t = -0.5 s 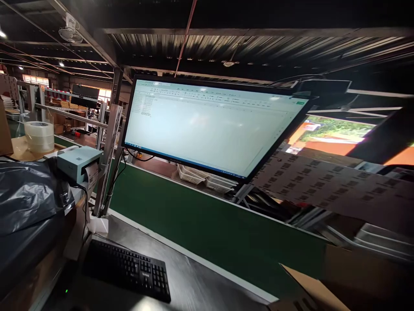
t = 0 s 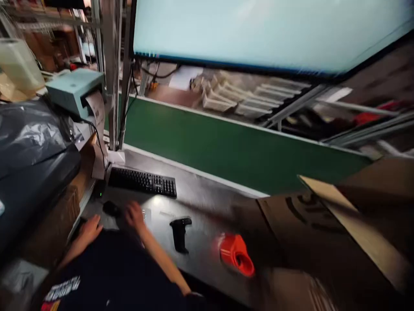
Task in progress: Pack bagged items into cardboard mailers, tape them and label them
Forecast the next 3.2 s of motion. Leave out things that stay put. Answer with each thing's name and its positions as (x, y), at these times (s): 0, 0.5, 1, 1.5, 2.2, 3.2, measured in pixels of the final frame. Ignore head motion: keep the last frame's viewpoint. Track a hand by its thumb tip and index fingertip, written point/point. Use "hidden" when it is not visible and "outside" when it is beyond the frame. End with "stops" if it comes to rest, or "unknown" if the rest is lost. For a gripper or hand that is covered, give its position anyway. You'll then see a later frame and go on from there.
small clear bag with white item: (145, 215) (139, 219) (147, 218) (150, 215) (142, 219) (142, 224)
left hand: (101, 229)/(102, 222) (139, 227)/(140, 210) (162, 226)/(156, 216) (173, 233)/(166, 232) (142, 225)/(144, 214) (142, 233)/(141, 217)
right hand: (125, 215)/(123, 208) (162, 221)/(161, 213) (162, 222)/(162, 226) unknown

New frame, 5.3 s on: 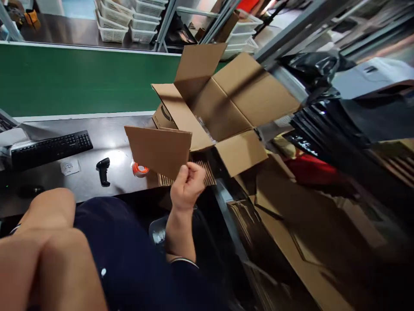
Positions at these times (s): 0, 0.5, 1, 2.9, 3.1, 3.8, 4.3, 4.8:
small cardboard mailer box: (158, 151) (81, 185) (98, 172) (90, 187) (94, 186) (89, 185) (91, 183) (96, 181)
right hand: (180, 167)/(180, 164) (93, 182)/(97, 185) (111, 171)/(112, 168) (97, 181)/(106, 181) (95, 185)/(103, 177) (99, 183)/(99, 181) (101, 179)/(101, 174) (99, 175)/(100, 173)

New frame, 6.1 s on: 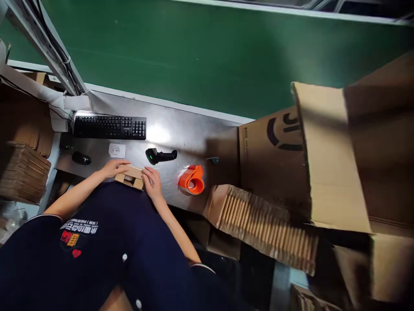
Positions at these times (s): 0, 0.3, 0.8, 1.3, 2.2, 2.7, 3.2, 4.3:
orange tape dispenser: (191, 180) (191, 180) (191, 177) (168, 172) (138, 177) (142, 177) (143, 177) (159, 184)
left hand: (129, 166)/(131, 162) (128, 165)/(131, 163) (124, 168)/(126, 160) (125, 170)/(128, 161) (127, 167)/(127, 173) (114, 160)/(115, 163) (125, 166)/(125, 168) (124, 173)/(126, 158)
right hand: (143, 175)/(142, 168) (139, 177)/(141, 168) (174, 174)/(190, 175) (165, 183)/(171, 181) (141, 186)/(145, 185) (145, 185)/(152, 187) (145, 184)/(151, 186) (160, 188)/(169, 192)

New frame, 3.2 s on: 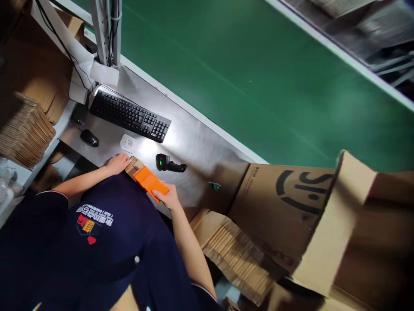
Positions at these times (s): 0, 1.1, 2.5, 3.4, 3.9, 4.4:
small clear bag with white item: (128, 143) (128, 143) (128, 143) (128, 143) (142, 139) (134, 168)
small cardboard mailer box: (135, 168) (137, 167) (128, 156) (116, 154) (121, 160) (136, 168)
orange tape dispenser: (151, 182) (165, 194) (154, 182) (172, 191) stops
left hand: (131, 161)/(130, 163) (129, 169)/(136, 155) (133, 174)/(145, 162) (111, 169)/(112, 150) (109, 166)/(112, 150) unknown
right hand: (150, 190)/(153, 192) (161, 197)/(167, 203) (151, 183)/(156, 189) (158, 160)/(156, 159) (141, 139)/(143, 144) (150, 170)/(153, 167)

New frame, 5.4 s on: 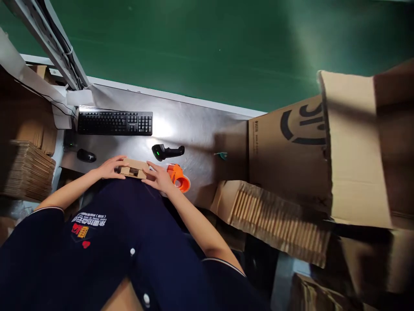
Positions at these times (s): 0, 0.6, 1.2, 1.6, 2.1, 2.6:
small cardboard mailer box: (134, 169) (134, 169) (124, 171) (119, 168) (120, 169) (125, 171)
orange tape dispenser: (179, 179) (176, 178) (138, 171) (142, 176) (140, 174) (138, 172)
left hand: (123, 175)/(129, 165) (130, 165)/(130, 161) (134, 162)/(135, 157) (133, 163)/(133, 170) (130, 162)/(129, 167) (129, 163)/(129, 168)
right hand: (143, 179)/(142, 170) (167, 181)/(175, 182) (139, 178)/(142, 178) (143, 185)/(148, 185) (141, 182)/(146, 183) (138, 176)/(147, 181)

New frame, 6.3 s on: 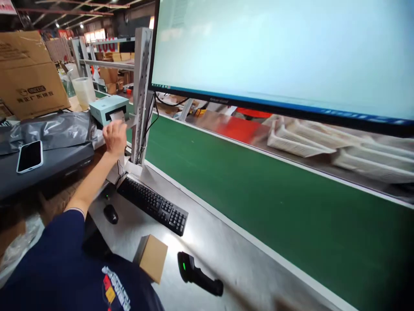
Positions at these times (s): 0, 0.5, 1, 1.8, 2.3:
white shipping label: (118, 118) (118, 120) (171, 205) (151, 254) (151, 253)
left hand: (125, 132)/(127, 129) (112, 110)/(115, 111) (179, 225)/(174, 223) (144, 247)/(142, 252) (143, 247)/(139, 248)

